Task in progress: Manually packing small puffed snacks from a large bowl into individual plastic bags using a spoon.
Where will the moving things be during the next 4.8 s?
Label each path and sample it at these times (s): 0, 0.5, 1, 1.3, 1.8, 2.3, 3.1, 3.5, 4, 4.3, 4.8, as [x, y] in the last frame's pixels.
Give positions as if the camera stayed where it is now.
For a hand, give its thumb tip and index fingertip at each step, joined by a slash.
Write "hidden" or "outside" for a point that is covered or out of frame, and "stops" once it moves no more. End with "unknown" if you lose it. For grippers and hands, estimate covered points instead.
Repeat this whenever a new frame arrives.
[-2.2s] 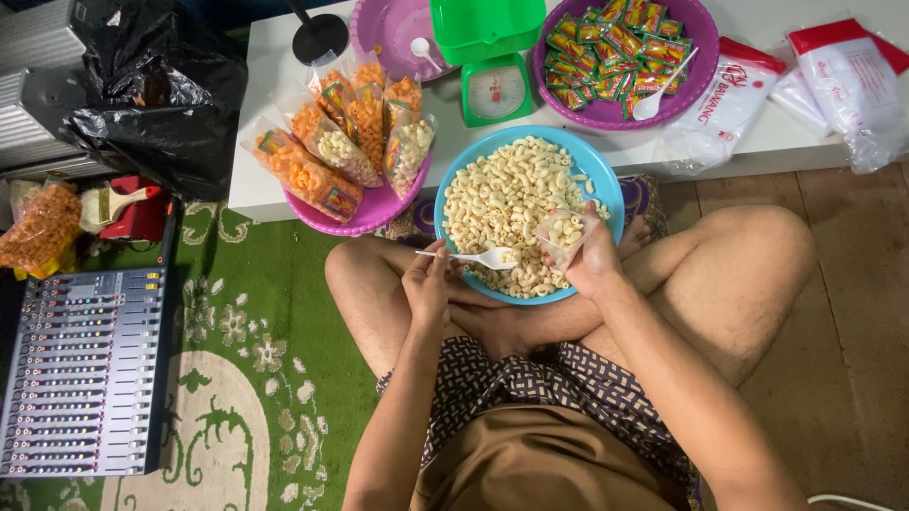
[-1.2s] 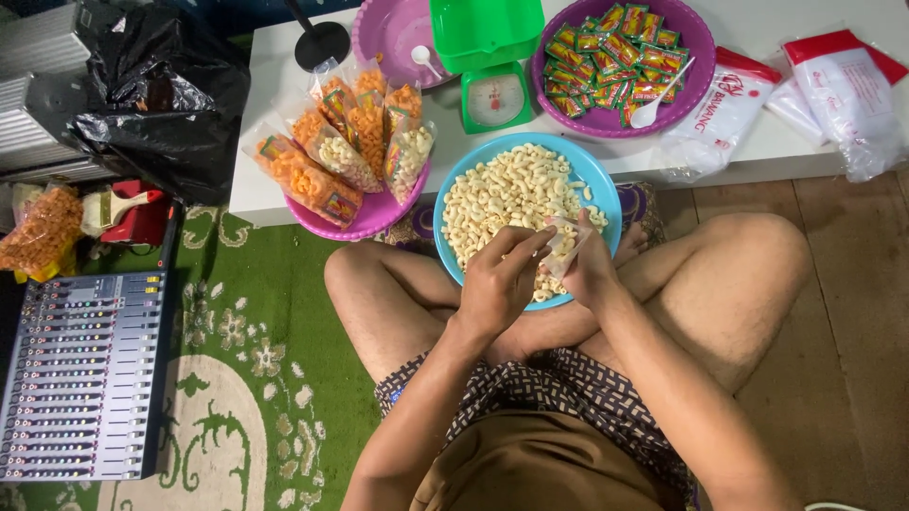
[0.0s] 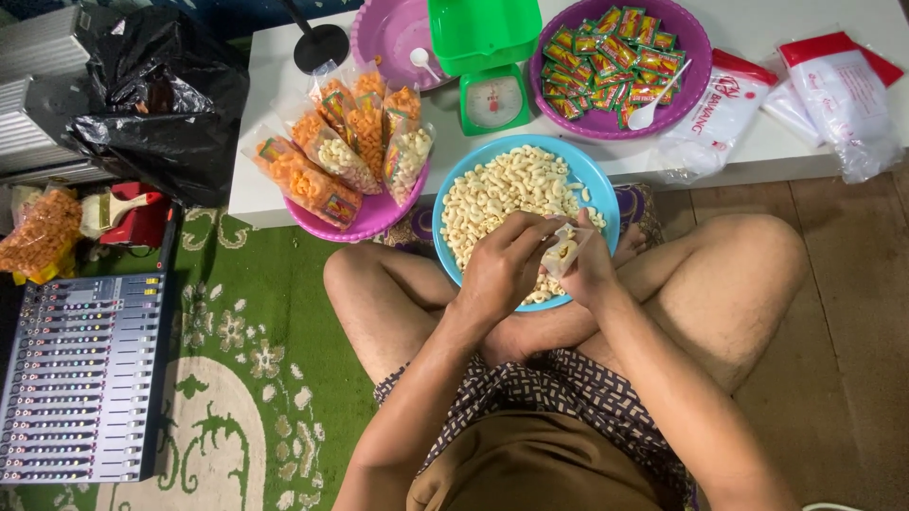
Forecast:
white plastic spoon: [557, 240] [553, 237] [557, 242] [560, 238] [470, 233] [451, 254] [454, 256] [460, 254] [469, 245] stops
left hand: [558, 237]/[562, 226] [556, 239]/[560, 229] [557, 240]/[561, 230] [562, 238]/[565, 229] [453, 216]/[453, 214] [444, 241]/[448, 235] [428, 247]/[429, 238] [425, 242]/[425, 231] [432, 238]/[432, 230] [434, 241]/[432, 233] [443, 243]/[442, 234]
right hand: [587, 207]/[552, 217] [586, 208]/[558, 222] [588, 211]/[556, 222] [585, 213]/[548, 218] [574, 211]/[571, 208] [597, 205]/[561, 220] stops

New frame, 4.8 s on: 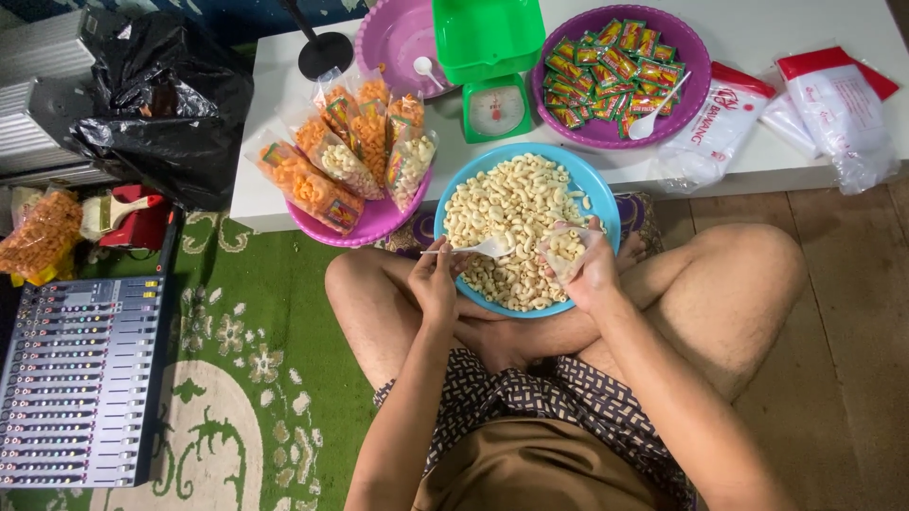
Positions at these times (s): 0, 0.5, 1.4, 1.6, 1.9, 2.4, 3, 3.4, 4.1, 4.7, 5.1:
white plastic spoon: [476, 248] [479, 238] [554, 246] [552, 244] [544, 242] [554, 241] [464, 234] [465, 231] [462, 226] [471, 226] [476, 232]
left hand: [445, 246]/[444, 237] [437, 233]/[435, 221] [548, 249]/[555, 239] [544, 248]/[552, 236] [532, 245]/[539, 233] [537, 251]/[560, 248] [451, 224]/[453, 207] [460, 222]/[463, 209] [447, 221]/[450, 211] [453, 217]/[459, 223] [449, 227]/[445, 218]
right hand: [598, 212]/[561, 224] [594, 211]/[558, 223] [587, 216]/[554, 220] [587, 212]/[551, 219] [589, 212]/[547, 222] [563, 229]/[546, 244] [612, 217]/[559, 223] stops

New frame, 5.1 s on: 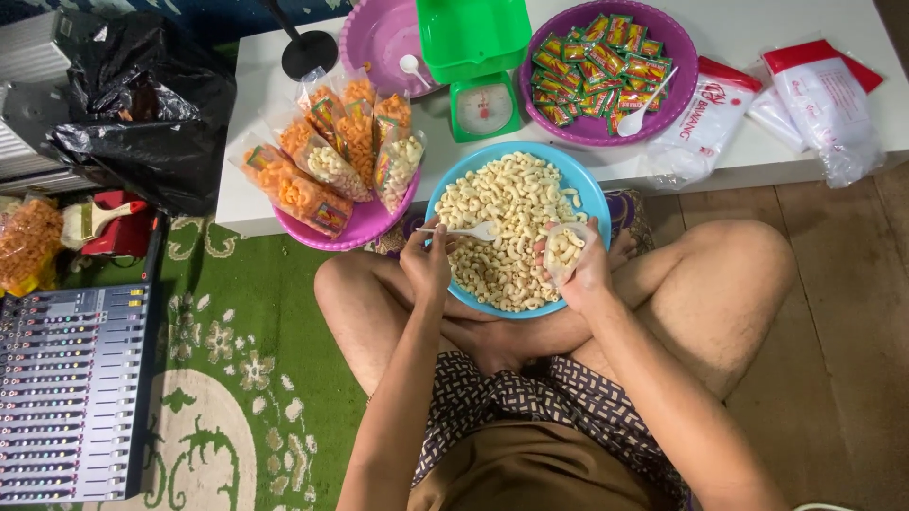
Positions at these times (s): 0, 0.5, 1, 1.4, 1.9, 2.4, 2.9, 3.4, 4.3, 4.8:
white plastic spoon: [467, 231] [462, 230] [466, 230] [463, 231] [503, 237] [533, 241] [530, 241] [469, 236] [465, 243] [465, 247]
left hand: [440, 227]/[436, 218] [431, 227]/[427, 219] [438, 229]/[433, 220] [430, 234]/[426, 225] [469, 236]/[461, 218] [519, 252]/[525, 238] [526, 256]/[541, 249] [449, 234]/[448, 213] [443, 240]/[438, 223] [434, 246]/[432, 236]
right hand: [599, 214]/[548, 224] [598, 213]/[548, 223] [598, 213]/[546, 223] [598, 212]/[548, 222] [590, 210]/[545, 222] [583, 208]/[541, 220] [574, 215]/[534, 226] [596, 209]/[548, 219] stops

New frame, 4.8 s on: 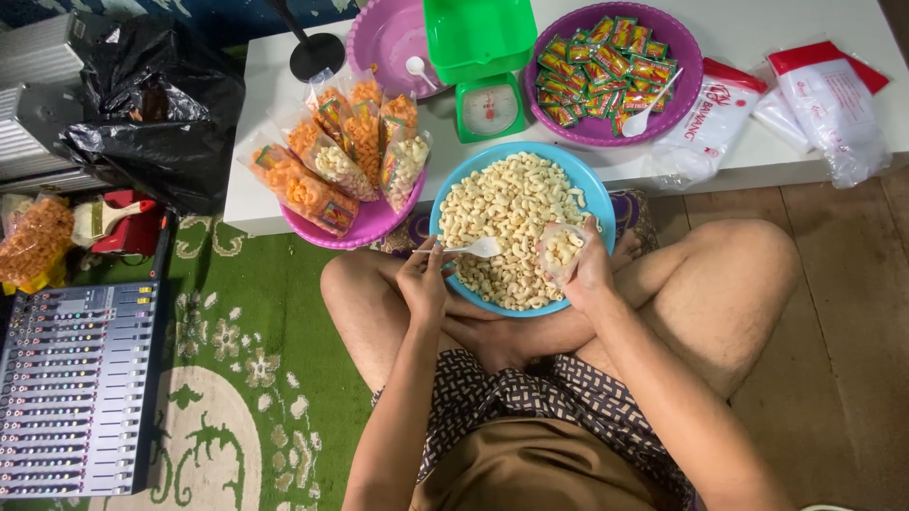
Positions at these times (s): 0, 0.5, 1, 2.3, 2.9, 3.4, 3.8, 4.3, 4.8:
white plastic spoon: [467, 248] [463, 248] [458, 244] [466, 247] [510, 243] [536, 250] [532, 245] [461, 250] [468, 265]
left hand: [437, 247]/[435, 237] [432, 247]/[429, 235] [429, 245]/[425, 232] [431, 245]/[428, 234] [479, 237]/[474, 218] [531, 252]/[546, 236] [524, 244]/[538, 232] [442, 236]/[445, 217] [451, 247]/[453, 228]

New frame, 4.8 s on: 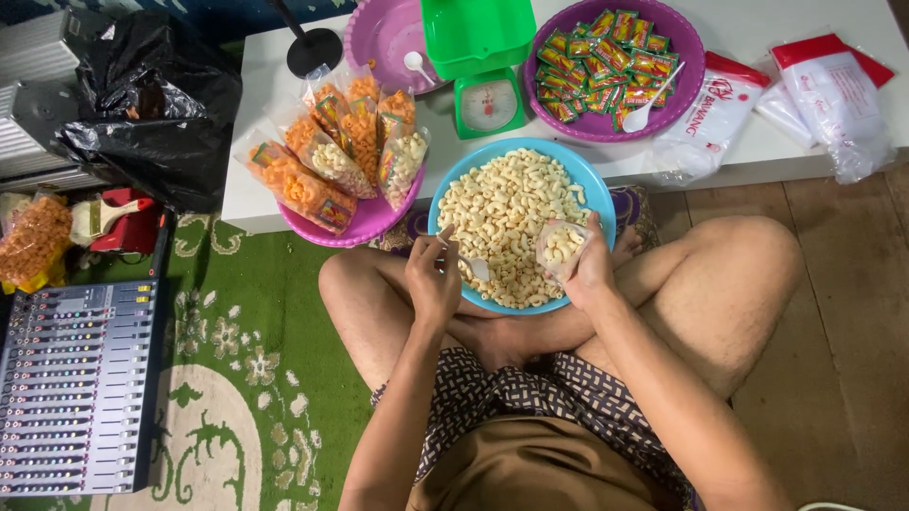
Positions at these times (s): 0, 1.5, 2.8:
white plastic spoon: [467, 263] [478, 246] [447, 248]
left hand: [450, 244]/[452, 226] [440, 235]/[435, 220] [428, 240]/[428, 220]

